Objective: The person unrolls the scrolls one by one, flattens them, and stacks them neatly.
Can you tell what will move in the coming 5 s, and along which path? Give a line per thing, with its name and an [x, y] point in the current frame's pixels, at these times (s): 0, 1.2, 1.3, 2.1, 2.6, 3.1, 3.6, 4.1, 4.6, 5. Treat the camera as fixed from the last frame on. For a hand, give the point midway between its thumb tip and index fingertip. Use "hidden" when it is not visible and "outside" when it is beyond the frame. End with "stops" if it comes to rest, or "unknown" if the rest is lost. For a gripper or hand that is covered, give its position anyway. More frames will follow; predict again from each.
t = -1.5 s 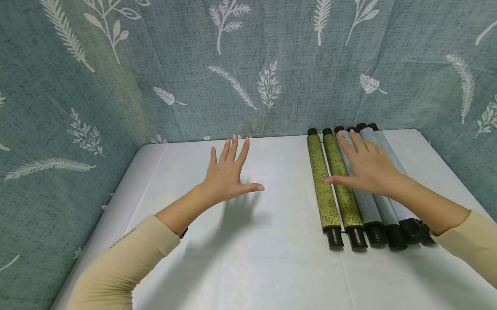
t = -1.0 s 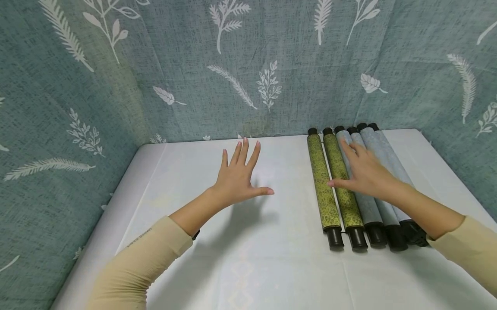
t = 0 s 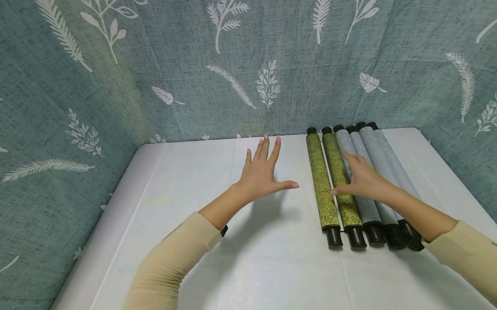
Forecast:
yellow-green patterned scroll: [332, 183] [332, 183] [332, 183] [329, 182] [325, 181] [322, 183] [317, 183] [312, 181] [299, 178] [287, 175]
left hand: [281, 161] [317, 169] [318, 169] [323, 175] [321, 174] [319, 178] [317, 178] [314, 177] [301, 174] [289, 172]
right hand: [329, 170] [324, 179] unknown

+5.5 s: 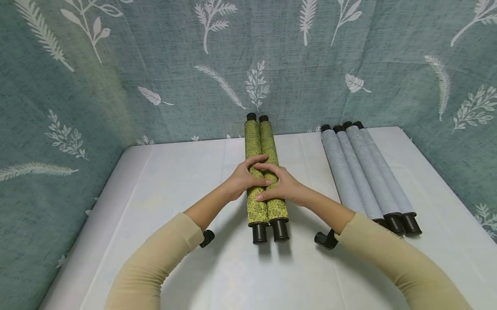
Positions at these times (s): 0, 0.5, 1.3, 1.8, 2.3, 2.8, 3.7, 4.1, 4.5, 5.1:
yellow-green patterned scroll: [263, 172] [245, 174] [223, 181] [218, 183] [215, 181] [217, 182] stops
left hand: [263, 168] [245, 170] [223, 178] [218, 179] [213, 177] [209, 179] [207, 183] [208, 184] [202, 182] [203, 184]
right hand: [249, 180] [230, 183] [209, 188] [206, 189] [205, 192] [208, 196] [215, 191] [214, 187] [222, 184] [220, 187]

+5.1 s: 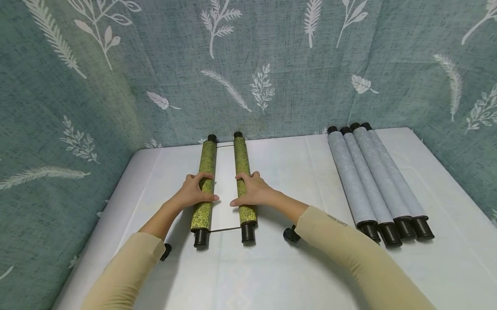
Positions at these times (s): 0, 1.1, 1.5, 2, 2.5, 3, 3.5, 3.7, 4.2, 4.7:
left hand: [209, 186] [204, 187] [201, 186] [198, 185] [199, 189] [193, 188] [193, 191] [192, 191] [186, 190] [185, 189]
right hand: [226, 189] [231, 188] [233, 188] [240, 187] [240, 189] [243, 188] [245, 190] [248, 190] [256, 187] [263, 186]

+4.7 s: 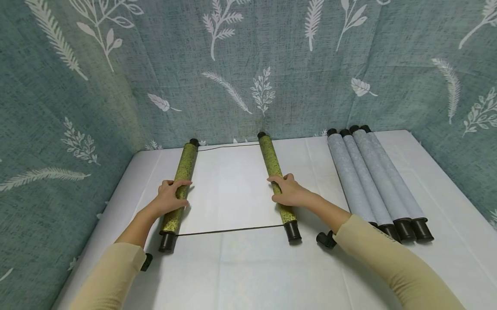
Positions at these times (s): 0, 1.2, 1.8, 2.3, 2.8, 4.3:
left hand: [185, 191] [177, 191] [176, 193] [171, 192] [167, 190] [163, 193]
right hand: [263, 187] [267, 187] [270, 189] [274, 186] [280, 184] [289, 186]

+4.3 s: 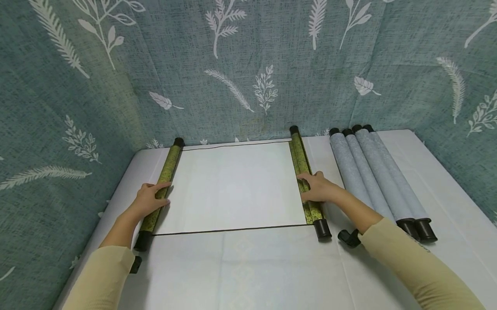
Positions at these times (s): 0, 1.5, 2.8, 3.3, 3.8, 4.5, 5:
left hand: [165, 192] [152, 191] [145, 194] [145, 194] [145, 199] [149, 182] [160, 179]
right hand: [292, 186] [298, 187] [299, 188] [300, 188] [302, 189] [319, 187] [333, 184]

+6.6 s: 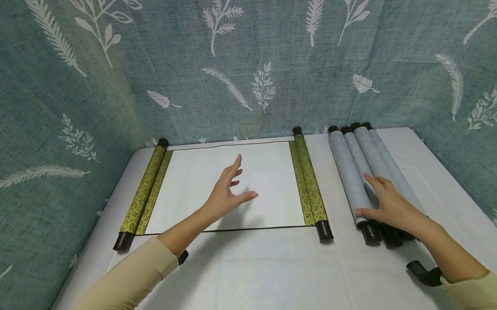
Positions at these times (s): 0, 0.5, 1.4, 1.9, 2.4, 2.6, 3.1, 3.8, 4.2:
pale blue scroll: [361, 181] [361, 181] [361, 181] [361, 181] [361, 181] [357, 181] [353, 182] [352, 179] [345, 172]
left hand: [242, 173] [271, 166] [322, 166] [340, 168] [352, 179] [355, 185] [354, 190] [356, 190] [350, 185]
right hand: [351, 192] [351, 196] [352, 197] [349, 196] [348, 197] [349, 198] [343, 199] [341, 202] [335, 199]

